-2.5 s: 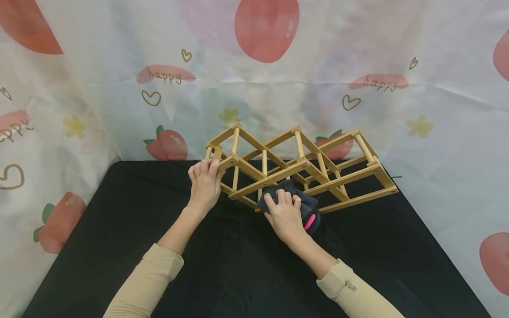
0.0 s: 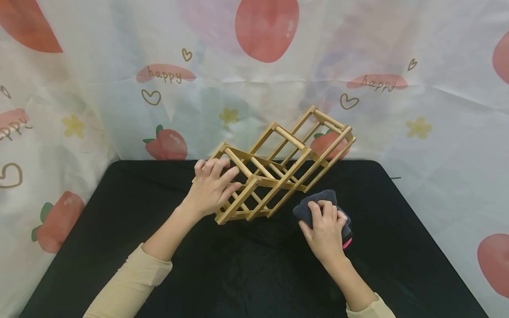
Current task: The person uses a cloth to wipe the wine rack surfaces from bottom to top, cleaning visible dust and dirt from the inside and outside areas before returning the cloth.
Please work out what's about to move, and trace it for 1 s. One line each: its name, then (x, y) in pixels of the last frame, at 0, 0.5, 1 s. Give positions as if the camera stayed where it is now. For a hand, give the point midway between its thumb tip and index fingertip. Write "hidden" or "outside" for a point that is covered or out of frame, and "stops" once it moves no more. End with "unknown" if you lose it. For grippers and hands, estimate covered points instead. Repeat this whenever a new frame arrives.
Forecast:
left hand: (248, 179) (249, 163) (248, 167)

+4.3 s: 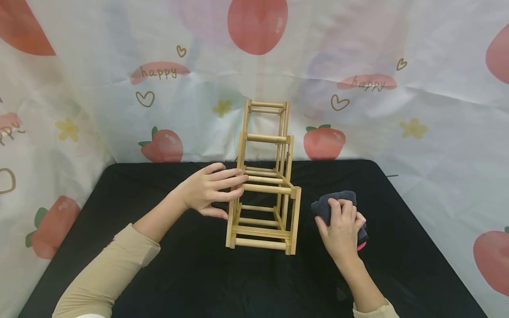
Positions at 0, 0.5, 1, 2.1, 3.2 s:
dark blue and pink cloth: (340, 216) (341, 217) (340, 217) (355, 212) (358, 211)
left hand: (246, 204) (253, 202) (261, 198) (289, 198) (244, 161)
right hand: (331, 208) (332, 208) (332, 207) (346, 201) (350, 201)

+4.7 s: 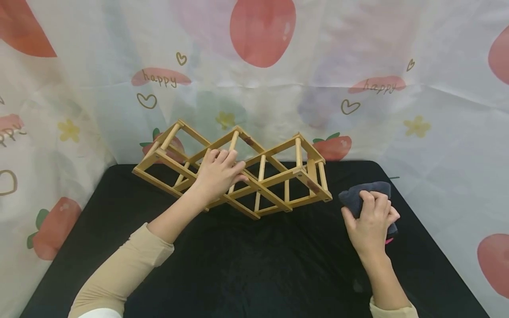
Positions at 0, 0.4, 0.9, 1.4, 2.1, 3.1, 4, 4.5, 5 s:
dark blue and pink cloth: (371, 208) (357, 204) (342, 191) (337, 186) (332, 181) (343, 197) (336, 198) (330, 193) (325, 190)
left hand: (252, 172) (258, 179) (243, 169) (161, 161) (174, 170) stops
right hand: (361, 198) (349, 198) (330, 190) (324, 186) (319, 182) (330, 188) (322, 188) (315, 186) (312, 183)

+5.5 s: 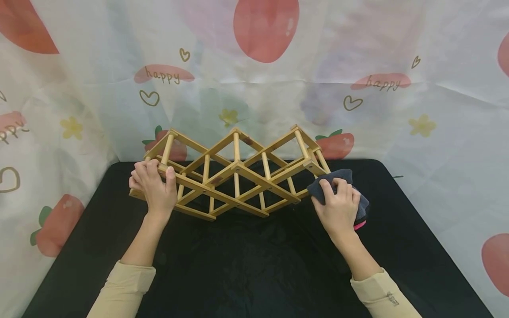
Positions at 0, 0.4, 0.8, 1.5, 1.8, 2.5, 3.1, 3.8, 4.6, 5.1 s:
dark blue and pink cloth: (340, 196) (331, 189) (336, 194) (318, 157) (284, 139) (274, 144) stops
right hand: (324, 187) (317, 181) (321, 184) (295, 156) (261, 139) (250, 143) (253, 141) stops

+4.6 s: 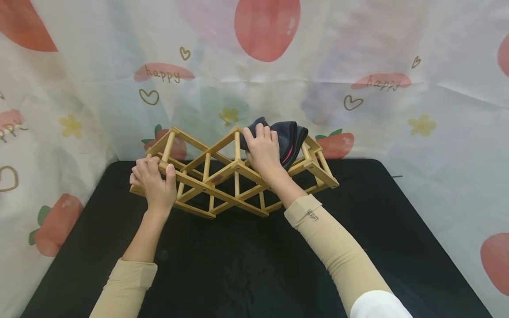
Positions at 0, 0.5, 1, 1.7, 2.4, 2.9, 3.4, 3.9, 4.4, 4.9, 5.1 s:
dark blue and pink cloth: (275, 144) (275, 145) (276, 146) (275, 140) (242, 169) (241, 169) (235, 170) (234, 171) (242, 169) (228, 185) (230, 184)
right hand: (257, 139) (256, 143) (257, 145) (256, 135) (216, 183) (215, 185) (212, 187) (210, 189) (213, 183) (206, 202) (210, 200)

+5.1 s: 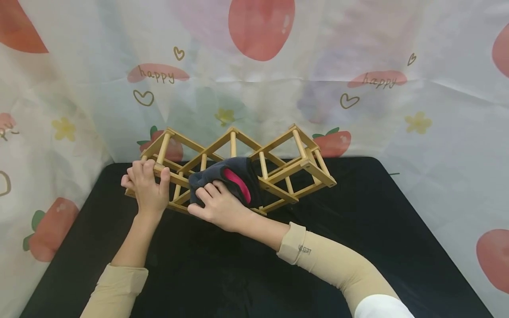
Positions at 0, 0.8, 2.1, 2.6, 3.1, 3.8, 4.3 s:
dark blue and pink cloth: (227, 185) (226, 189) (223, 191) (227, 190) (232, 187) (237, 186) (293, 184)
right hand: (206, 202) (209, 203) (206, 204) (209, 201) (212, 198) (215, 204) (269, 194)

